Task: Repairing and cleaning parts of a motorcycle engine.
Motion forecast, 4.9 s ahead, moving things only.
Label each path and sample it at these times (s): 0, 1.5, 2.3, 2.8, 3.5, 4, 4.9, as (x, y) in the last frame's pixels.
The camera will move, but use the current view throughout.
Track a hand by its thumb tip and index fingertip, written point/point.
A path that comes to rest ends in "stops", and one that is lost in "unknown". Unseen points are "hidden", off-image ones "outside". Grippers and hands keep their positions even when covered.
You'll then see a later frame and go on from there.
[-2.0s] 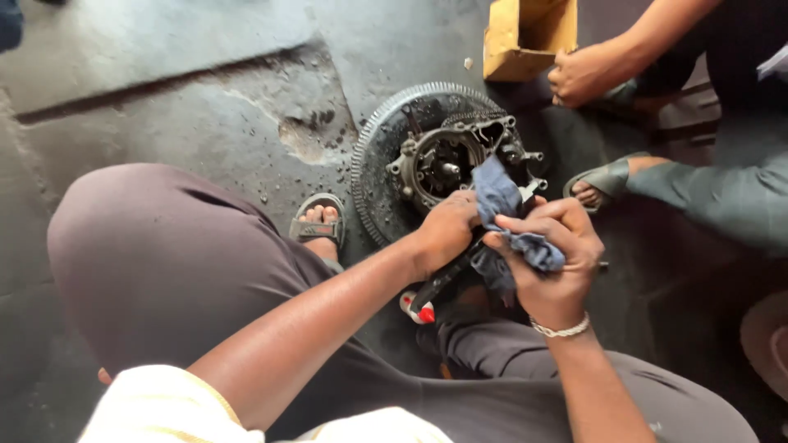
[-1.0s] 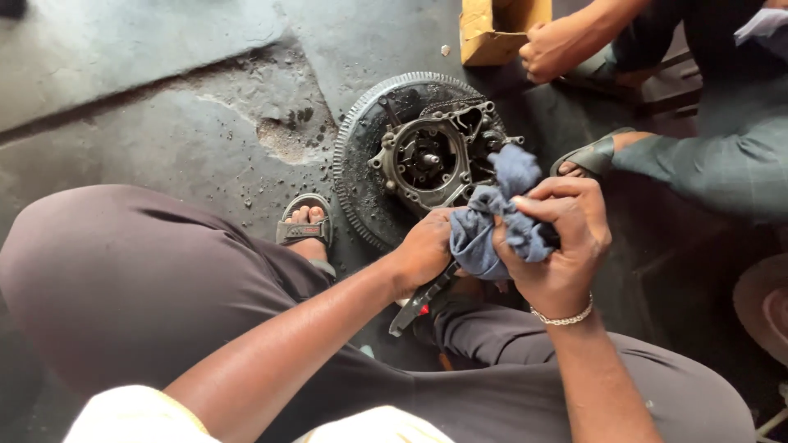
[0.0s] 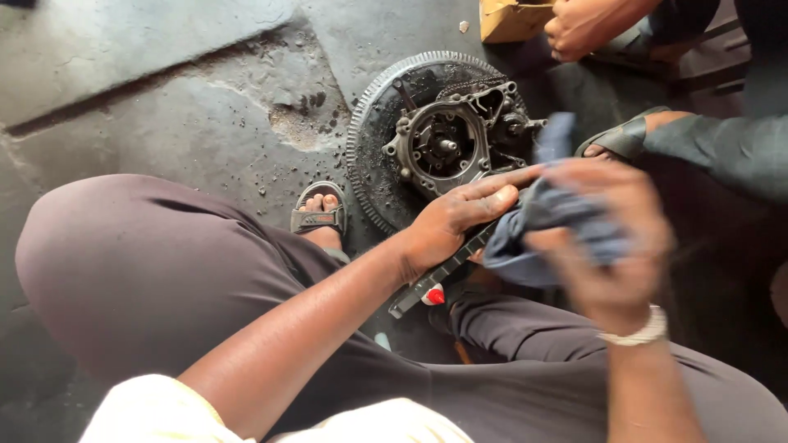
blue cloth rag: (552, 224) (540, 242) (533, 217) (539, 212) (540, 201) (536, 188) (528, 182)
long black ribbed chain guide: (458, 256) (499, 121) (511, 207) (506, 198) (461, 16) (400, 35) (395, 60)
left hand: (505, 191)/(543, 177) (454, 113)/(456, 86) (502, 223)/(498, 201) (498, 222)/(497, 182) (491, 11)/outside (407, 25)/(386, 1) (399, 51)/(385, 19)
right hand: (538, 226)/(562, 175) (520, 218)/(536, 191) (522, 171)/(518, 168) (519, 186)/(563, 112) (523, 173)/(566, 99) (512, 172)/(541, 105) (505, 169)/(535, 104)

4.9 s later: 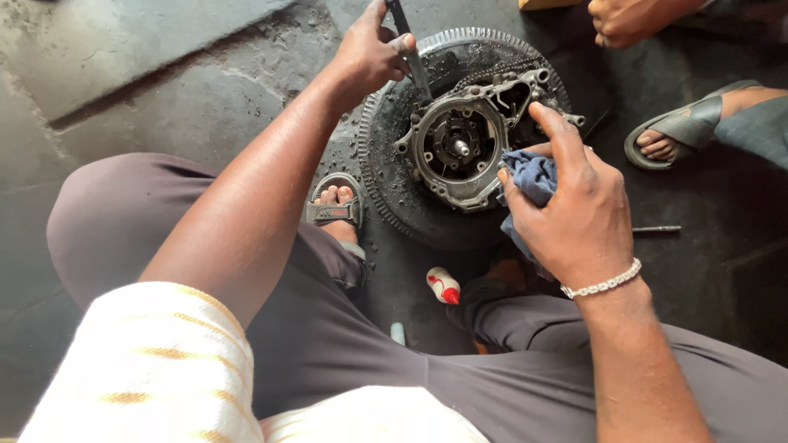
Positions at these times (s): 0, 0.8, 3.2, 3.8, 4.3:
blue cloth rag: (527, 191) (531, 195) (506, 256) (475, 277) (463, 273)
long black ribbed chain guide: (409, 47) (408, 53) (390, 38) stops
left hand: (411, 37)/(397, 3) (413, 72)/(393, 5) (508, 278)/(491, 251) (475, 284)/(459, 266) (460, 274)/(449, 260)

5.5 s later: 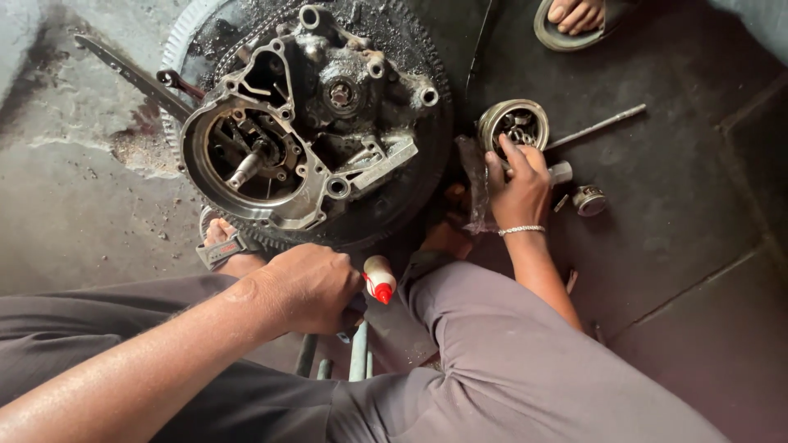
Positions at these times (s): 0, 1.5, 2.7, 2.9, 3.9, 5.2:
blue cloth rag: (352, 314) (347, 308) (342, 314) (341, 314) (334, 304) (332, 299)
small dark metal ring nut: hidden (518, 124) (573, 89) (572, 70) stops
left hand: (356, 321)/(334, 301) (351, 313)/(335, 294) (350, 330)/(326, 304) (350, 328)/(325, 302) (342, 311)/(320, 287) (338, 308)/(316, 286)
right hand: (492, 156)/(504, 136) (522, 131)/(529, 123) (542, 128)/(544, 116) (537, 131)/(538, 119) (541, 131)/(540, 114) (555, 128)/(563, 120)

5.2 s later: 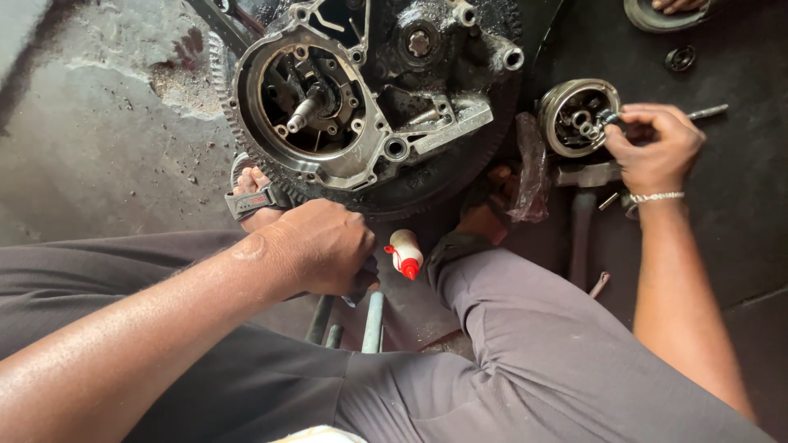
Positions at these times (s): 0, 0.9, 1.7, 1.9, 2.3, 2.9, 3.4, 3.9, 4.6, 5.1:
blue cloth rag: (363, 278) (364, 285) (351, 318) (345, 329) hidden hidden hidden hidden hidden hidden
small dark tensioner pad with metal stud: (609, 119) (614, 142) outside (784, 220) outside (336, 379) (305, 413) (313, 401) (331, 375) (351, 407)
left hand: (369, 288)/(347, 262) (372, 292)/(349, 266) (367, 317)/(357, 288) (360, 332)/(359, 297) (359, 358)/(366, 334) (356, 323)/(367, 315) (366, 333)/(362, 313) stops
right hand: (612, 128)/(623, 121) (619, 156)/(633, 136) outside outside outside (349, 391)/(326, 351) outside/(304, 385) outside/(315, 409) (336, 401)/(340, 357) outside/(348, 353)

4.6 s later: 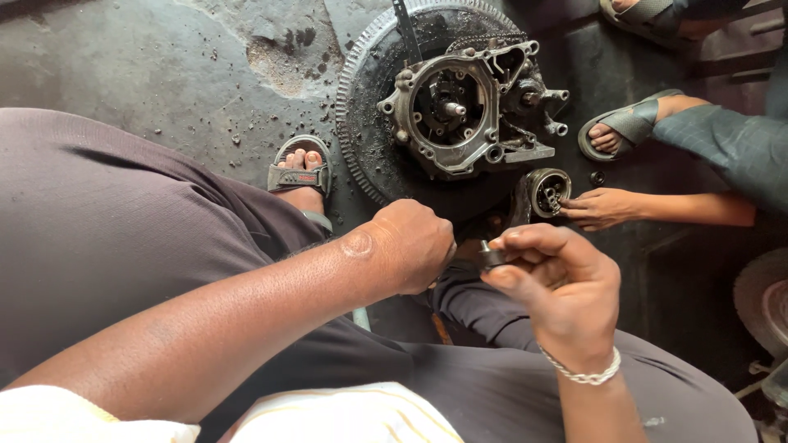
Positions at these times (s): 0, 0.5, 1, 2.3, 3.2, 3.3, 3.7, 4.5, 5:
blue cloth rag: hidden hidden (484, 261) (502, 232) (497, 244) (486, 244) (474, 278) (468, 274) (465, 272)
thin curved black chain guide: hidden hidden hidden (540, 148) (725, 180) (723, 229) (662, 227) (615, 249) (580, 234)
small dark tensioner pad with metal stud: (492, 257) (521, 267) (527, 234) (524, 199) (532, 200) (524, 199) (527, 241) (530, 232) (528, 225)
left hand: (426, 280)/(420, 269) (424, 281)/(417, 268) (485, 255)/(473, 244) (519, 209)/(512, 198) (513, 214)/(511, 196) (507, 213)/(505, 196) (513, 251)/(515, 232) (511, 242)/(526, 222) (508, 245)/(529, 204)
right hand: (492, 276)/(509, 242) (556, 272)/(516, 239) (551, 242)/(530, 219) (530, 153)/(541, 142) (777, 201)/outside outside (736, 207)/(700, 198) (675, 228)/(655, 196) (571, 258)/(591, 229)

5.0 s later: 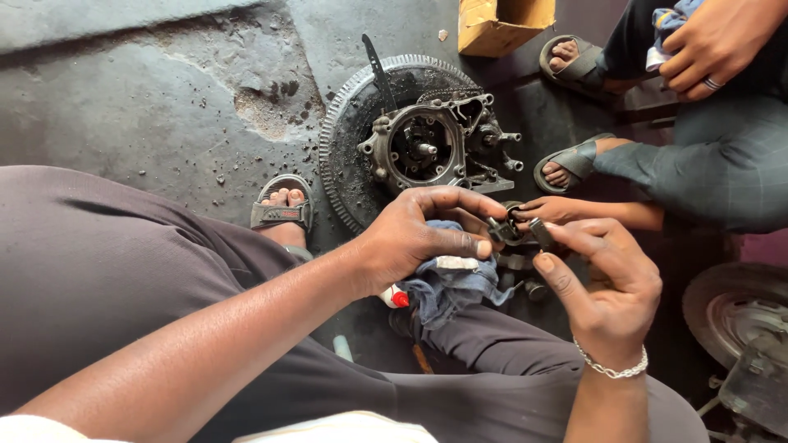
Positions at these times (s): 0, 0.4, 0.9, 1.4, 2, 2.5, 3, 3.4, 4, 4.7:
blue cloth rag: (449, 277) (453, 276) (456, 292) (449, 300) (450, 305) (462, 274) (461, 276) (462, 276) (460, 265) (464, 266)
thin curved black chain guide: (543, 239) (535, 250) (544, 260) (536, 285) (558, 270) (551, 273) (546, 274) (543, 272) (541, 254) (539, 234)
small dark tensioner pad with metal stud: (500, 233) (502, 225) (509, 241) (499, 255) (496, 272) (498, 249) (501, 243) (498, 231) (488, 216) (496, 226)
left hand: (485, 250)/(500, 216) (484, 242)/(496, 216) (487, 236)/(507, 232) (475, 242)/(499, 242) (492, 281)/(495, 262) (495, 263)/(498, 239) (493, 262)/(492, 235) (490, 249)/(492, 225) (480, 228)/(489, 208) (489, 243)/(496, 217)
right hand: (538, 259)/(551, 234) (530, 268)/(539, 239) (550, 270)/(551, 243) (554, 265)/(548, 236) (579, 228)/(550, 211) (568, 230)/(541, 215) (562, 231)/(535, 214) (563, 233)/(533, 215) (546, 251)/(539, 217) (549, 242)/(547, 222)

